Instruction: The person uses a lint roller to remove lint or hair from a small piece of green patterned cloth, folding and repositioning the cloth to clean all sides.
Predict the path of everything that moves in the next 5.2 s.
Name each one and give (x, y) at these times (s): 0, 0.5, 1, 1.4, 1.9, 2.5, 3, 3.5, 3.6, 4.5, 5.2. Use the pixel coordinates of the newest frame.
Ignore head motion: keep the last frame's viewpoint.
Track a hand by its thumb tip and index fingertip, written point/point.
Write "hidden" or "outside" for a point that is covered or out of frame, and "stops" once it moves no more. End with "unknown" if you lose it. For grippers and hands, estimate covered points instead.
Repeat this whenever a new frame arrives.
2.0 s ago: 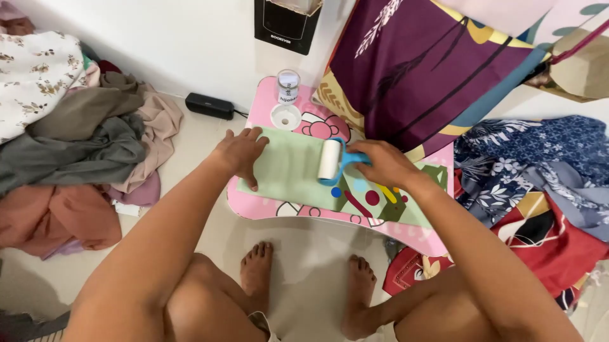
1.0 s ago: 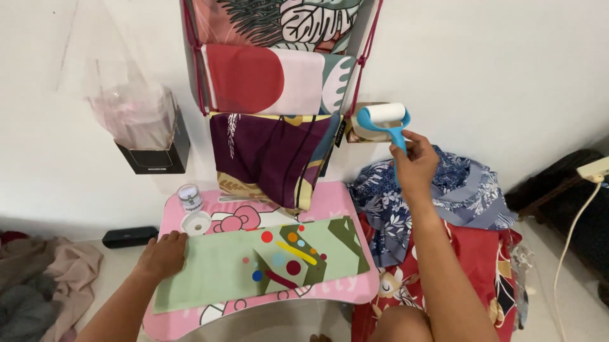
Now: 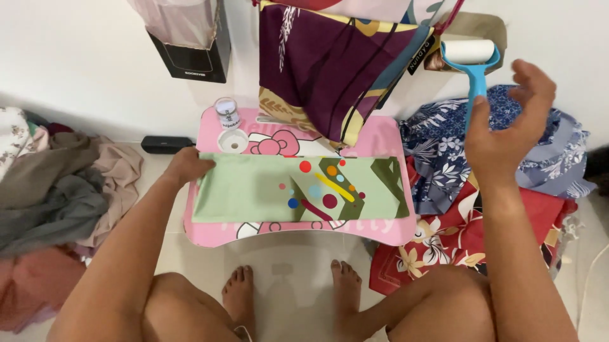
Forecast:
green patterned cloth: (300, 189) (300, 189) (293, 186) (284, 188) (306, 187) (302, 174) (299, 167) (300, 166) (299, 171) (307, 184) (309, 187)
left hand: (208, 164)/(206, 170) (206, 174)/(198, 181) (199, 167)/(189, 172) (207, 154)/(208, 155) (295, 146)/(286, 148) (320, 265)/(313, 258) (319, 190)/(316, 199) (305, 188)/(300, 194) (298, 189)/(294, 194) (312, 194)/(304, 195) (323, 200)/(311, 198)
right hand: (486, 95)/(517, 66) (298, 191)/(296, 173) (261, 181)/(271, 163) (238, 173)/(248, 154) (272, 172)/(279, 137) (303, 155)/(303, 132) (294, 152)/(293, 128) (317, 156)/(316, 130) (324, 160)/(326, 136) (346, 178)/(353, 157) (353, 186)/(354, 167)

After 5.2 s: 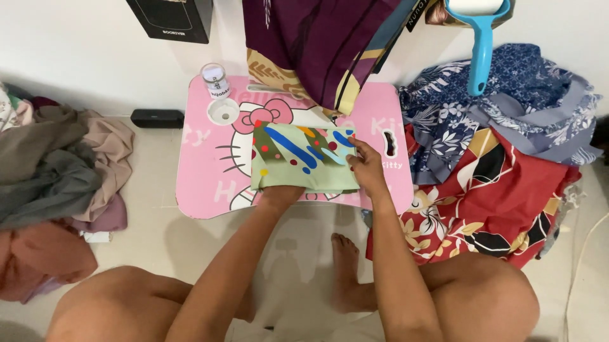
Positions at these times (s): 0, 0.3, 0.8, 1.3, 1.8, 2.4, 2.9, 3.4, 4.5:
green patterned cloth: (304, 159) (303, 158) (301, 157) (300, 157) (301, 157) (304, 158) (302, 161) (302, 161) (323, 152)
left hand: (316, 169)/(304, 168) (311, 178)/(296, 174) (294, 204)/(275, 195) (262, 221)/(273, 191) (275, 214)/(265, 208) (289, 164)/(278, 139) (288, 164)/(275, 138) (299, 164)/(272, 150) (335, 211)/(321, 201)
right hand: (349, 156)/(349, 137) (345, 160)/(348, 139) (341, 164)/(348, 137) (340, 163)/(345, 138) (347, 159)/(360, 141) (305, 153)/(318, 134) (310, 153)/(328, 134) (314, 149)/(312, 126) (350, 171)/(342, 152)

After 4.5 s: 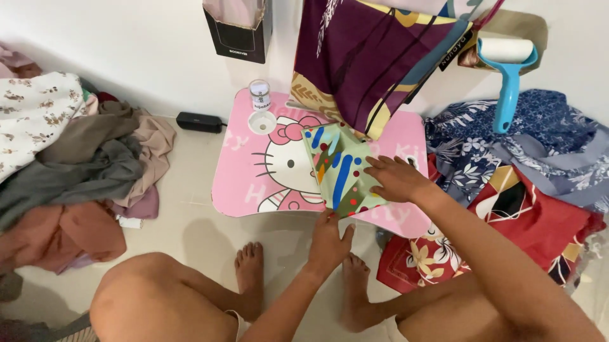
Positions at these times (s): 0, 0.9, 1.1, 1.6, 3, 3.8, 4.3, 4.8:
blue lint roller: (507, 65) (503, 60) (520, 53) (368, 187) (329, 175) (307, 133) (335, 159) (335, 132)
left hand: (355, 226)/(342, 215) (331, 261)/(337, 224) (328, 256)/(340, 220) (350, 255)/(356, 226) (346, 252)/(352, 228) (345, 240)/(357, 225) (345, 240)/(362, 221) (347, 235)/(361, 219)
right hand: (373, 191)/(366, 172) (493, 87)/(515, 68) (518, 84)/(539, 62) (385, 211)/(378, 191) (336, 192)/(336, 174) (319, 140)/(316, 128) (351, 170)/(350, 159) (350, 146)/(347, 132)

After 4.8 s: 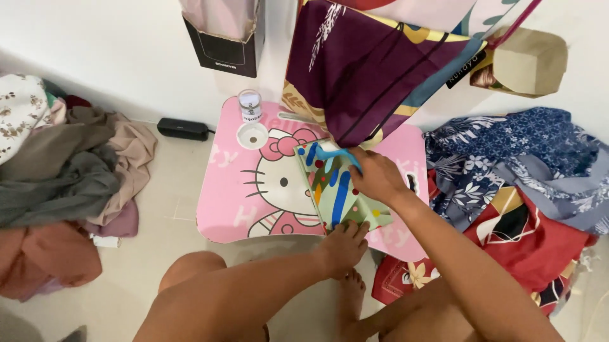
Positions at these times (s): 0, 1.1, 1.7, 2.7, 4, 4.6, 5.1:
blue lint roller: (336, 151) (374, 186) (356, 191) (401, 183) (519, 89) stops
pink Hello Kitty lap table: (315, 177) (315, 177) (315, 177) (315, 177) (315, 177) (316, 183) (315, 193)
left hand: (347, 261)/(362, 243) (343, 270)/(359, 240) (312, 197)/(324, 176) (304, 207)/(304, 173) (210, 200)/(206, 202) (206, 209)/(201, 212) (204, 224)/(197, 226)
right hand: (353, 168)/(349, 152) (388, 209)/(384, 189) (376, 200)/(365, 186) (422, 204)/(419, 188) (487, 178)/(495, 171) (424, 233)/(426, 228) (425, 242)/(425, 238)

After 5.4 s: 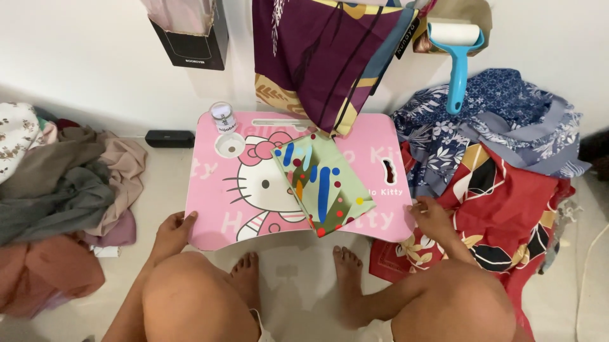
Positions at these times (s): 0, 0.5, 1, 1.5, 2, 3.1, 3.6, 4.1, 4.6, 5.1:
blue lint roller: (457, 48) (457, 48) (457, 48) (457, 48) (457, 48) (457, 48) (457, 48) (455, 45) (495, 26) (316, 194)
green patterned cloth: (323, 183) (323, 183) (324, 177) (322, 179) (340, 198) (311, 186) (298, 182) stops
left hand: (199, 213)/(190, 216) (193, 197)/(173, 192) (275, 183)/(266, 145) (297, 230)/(313, 185) (289, 188)/(288, 184) (301, 208)/(301, 176) (285, 211)/(289, 176) (360, 215)/(343, 185) (364, 227)/(349, 195) (370, 227)/(354, 207)
right hand: (411, 208)/(417, 199) (352, 196)/(349, 173) (322, 236)/(305, 198) (323, 232)/(312, 210) (353, 169)/(340, 167) (323, 213)/(333, 176) (370, 153)/(368, 133) (444, 76)/(474, 57) (491, 71)/(514, 45) (335, 198)/(317, 190)

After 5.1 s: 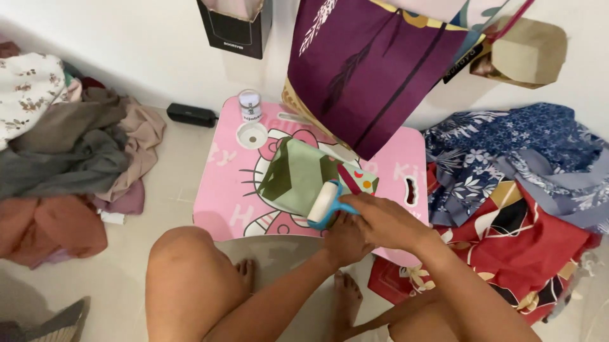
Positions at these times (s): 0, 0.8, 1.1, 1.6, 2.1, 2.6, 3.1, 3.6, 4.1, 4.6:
blue lint roller: (333, 205) (323, 183) (309, 170) (324, 172) (295, 153) (303, 163) (351, 174) (338, 194) (377, 213) (371, 183)
left hand: (381, 246)/(366, 221) (383, 238)/(377, 204) (382, 237)/(372, 212) (382, 241)/(370, 209) (381, 239)/(371, 208) (384, 239)/(372, 207) (327, 200)/(327, 190) (305, 182)/(301, 163) (306, 183)/(300, 163) (325, 181)/(319, 160)
right hand: (353, 215)/(336, 203) (346, 195)/(329, 178) (328, 186)/(314, 169) (344, 185)/(330, 168) (317, 169)/(303, 150) (326, 178)/(311, 161) (377, 185)/(356, 171) (367, 207)/(344, 192) (406, 225)/(384, 210) (397, 198)/(380, 180)

